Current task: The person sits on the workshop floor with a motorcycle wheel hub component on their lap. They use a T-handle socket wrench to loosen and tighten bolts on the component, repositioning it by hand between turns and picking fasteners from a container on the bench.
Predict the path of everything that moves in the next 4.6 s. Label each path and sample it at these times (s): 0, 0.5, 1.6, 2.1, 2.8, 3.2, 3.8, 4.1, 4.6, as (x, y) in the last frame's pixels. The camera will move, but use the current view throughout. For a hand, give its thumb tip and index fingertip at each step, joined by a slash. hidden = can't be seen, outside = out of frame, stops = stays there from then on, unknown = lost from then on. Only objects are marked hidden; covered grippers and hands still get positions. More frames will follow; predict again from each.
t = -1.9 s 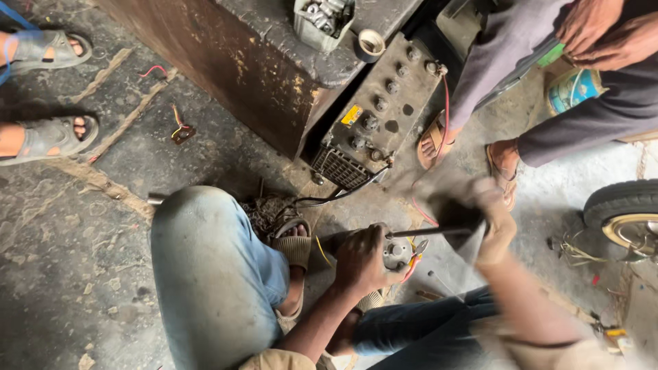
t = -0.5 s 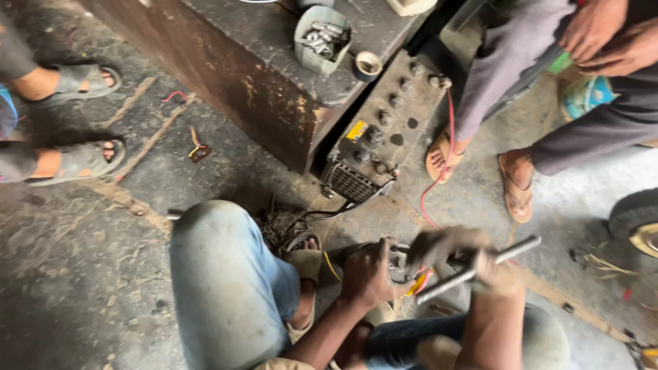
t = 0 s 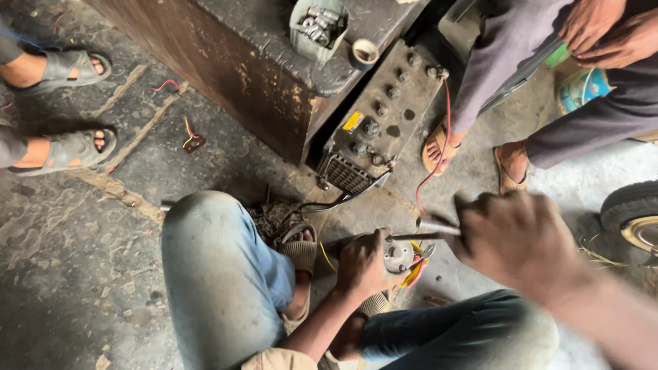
T-handle socket wrench: (444, 235) (451, 232) (451, 241) (450, 230) (442, 230) (431, 230) (425, 230) (442, 229) (435, 227)
left hand: (409, 272)/(387, 234) (411, 275)/(385, 233) (406, 260)/(390, 231) (393, 243)/(400, 224) (391, 242)/(403, 230) (406, 236)/(400, 222) (398, 240)/(397, 224) (386, 250)/(405, 220) (395, 246)/(407, 216)
right hand: (448, 236)/(464, 221) (520, 219)/(479, 206) (494, 212)/(453, 237) (486, 215)/(449, 231) (474, 231)/(449, 221) (434, 234)/(444, 212) (449, 237)/(431, 222) (450, 235)/(443, 221) (430, 236)/(429, 223)

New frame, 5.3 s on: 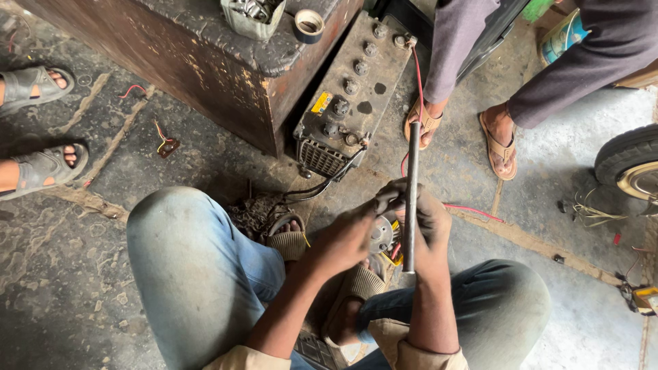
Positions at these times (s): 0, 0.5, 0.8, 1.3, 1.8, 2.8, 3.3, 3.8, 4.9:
T-handle socket wrench: (409, 203) (409, 207) (415, 208) (413, 204) (418, 198) (407, 191) (406, 188) (409, 193) (397, 202)
left hand: (374, 231)/(383, 200) (374, 227)/(383, 208) (387, 216)/(378, 212) (387, 222)/(379, 187) (387, 217)/(376, 193) (378, 215)/(371, 182) (373, 220)/(374, 198) (378, 219)/(374, 190) (375, 223)/(369, 199)
right hand: (394, 203)/(388, 194) (386, 210)/(384, 198) (389, 206)/(387, 190) (390, 204)/(390, 190) (395, 202)/(398, 191) (383, 203)/(386, 191) (383, 203)/(386, 194) (384, 201)/(390, 197) (378, 195)/(378, 190)

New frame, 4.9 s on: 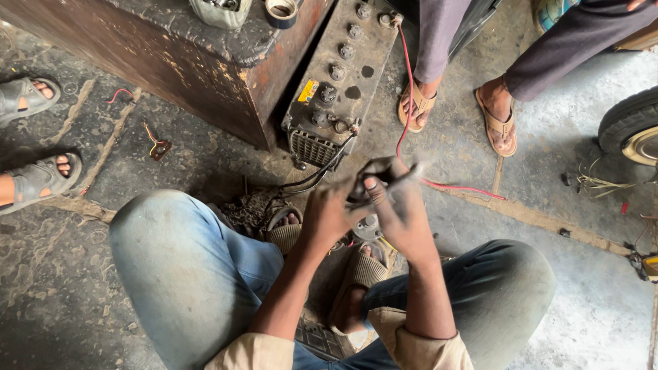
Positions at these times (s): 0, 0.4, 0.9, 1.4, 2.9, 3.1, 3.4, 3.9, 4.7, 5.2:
T-handle socket wrench: (391, 187) (421, 173) (449, 162) (478, 172) (476, 220) (432, 217) (444, 224) (445, 218) (437, 256) (463, 207)
long thin steel bolt: hidden hidden hidden hidden (313, 201) (311, 202) (311, 204) (312, 205) (327, 224) hidden
left hand: (371, 210)/(364, 186) (355, 216)/(349, 198) (361, 209)/(362, 197) (362, 187)/(354, 179) (276, 197)/(292, 178) (271, 201)/(289, 181) (272, 200)/(291, 181) (275, 204)/(297, 187) (290, 202)/(309, 193) (419, 222)/(430, 189)
right hand: (369, 182)/(370, 176) (367, 184)/(362, 195) (401, 173)/(394, 201) (416, 174)/(401, 197) (361, 227)/(355, 231) (356, 228)/(351, 237) (356, 229)/(352, 243) (358, 230)/(352, 245) (365, 261)/(357, 269) (413, 220)/(404, 207)

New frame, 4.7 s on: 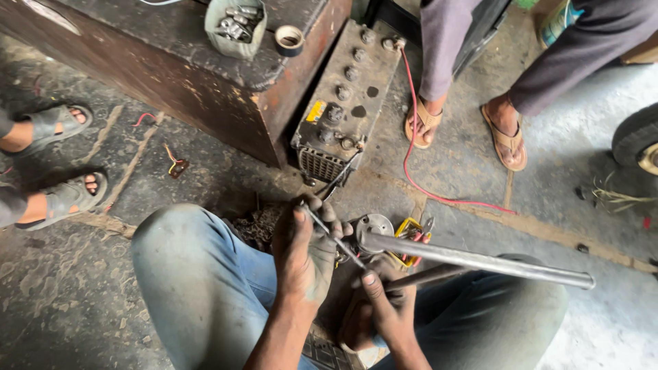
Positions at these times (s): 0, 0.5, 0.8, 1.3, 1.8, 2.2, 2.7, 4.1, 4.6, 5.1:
T-handle socket wrench: (444, 270) (470, 221) (428, 235) (438, 236) (436, 239) (401, 218) (436, 231) (425, 238) (428, 228) (441, 241)
left hand: (296, 215)/(315, 207) (423, 235)/(433, 202) (415, 240)/(435, 219) (411, 247)/(419, 227) (398, 251)/(373, 207) (396, 250)/(373, 207) (396, 248)/(377, 204) (396, 248)/(397, 227) (394, 248)/(394, 231) (385, 256)/(400, 233)
right hand: (372, 275)/(365, 283) (420, 234)/(411, 222) (398, 228)/(393, 218) (493, 246)/(453, 209) (494, 204)/(480, 197) (402, 229)/(406, 221) (464, 209)/(441, 210) (453, 211)/(428, 225) (446, 243)/(441, 212) (453, 258)/(439, 238)

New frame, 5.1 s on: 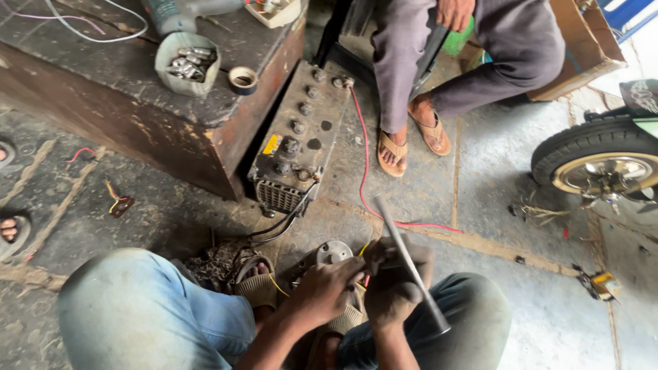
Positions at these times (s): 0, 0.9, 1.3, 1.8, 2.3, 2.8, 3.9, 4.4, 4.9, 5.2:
T-handle socket wrench: (399, 264) (351, 251) (341, 268) (349, 258) (324, 262) (345, 246) (337, 262) (348, 267) (342, 266) (356, 267)
left hand: (348, 284)/(361, 260) (343, 271)/(348, 254) (341, 267)/(338, 250) (347, 256)/(342, 240) (338, 270)/(326, 257) (334, 274)/(330, 260) (336, 269)/(331, 256) (334, 275)/(339, 256) (334, 282)/(331, 263) (337, 286)/(333, 263)
right hand: (411, 280)/(397, 261) (373, 237)/(355, 247) (362, 274)/(351, 253) (340, 275)/(341, 263) (332, 271)/(349, 256) (350, 266)/(345, 247) (341, 277)/(345, 264) (345, 273)/(345, 256) (344, 268)/(354, 243) (340, 267)/(342, 250)

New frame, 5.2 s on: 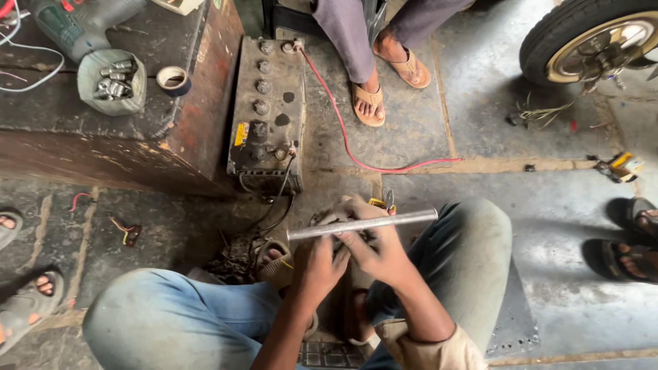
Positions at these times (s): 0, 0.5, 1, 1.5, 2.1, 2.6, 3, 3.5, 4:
T-handle socket wrench: (355, 226) (332, 225) (320, 226) (324, 221) (331, 222) (337, 232) (319, 247) (356, 224) (366, 207)
left hand: (346, 248)/(337, 228) (339, 246)/(332, 236) (330, 244)/(324, 229) (333, 243)/(322, 237) (333, 244)/(333, 220) (331, 246)/(323, 226) (327, 242)/(320, 238) (331, 233)/(322, 218) (335, 230)/(329, 212)
right hand: (334, 230)/(332, 215) (324, 241)/(329, 225) (321, 244)/(323, 224) (323, 235)/(332, 219) (325, 232)/(339, 219) (344, 232)/(342, 230) (324, 203)/(325, 226) (330, 209)/(371, 213) (345, 224)/(360, 206)

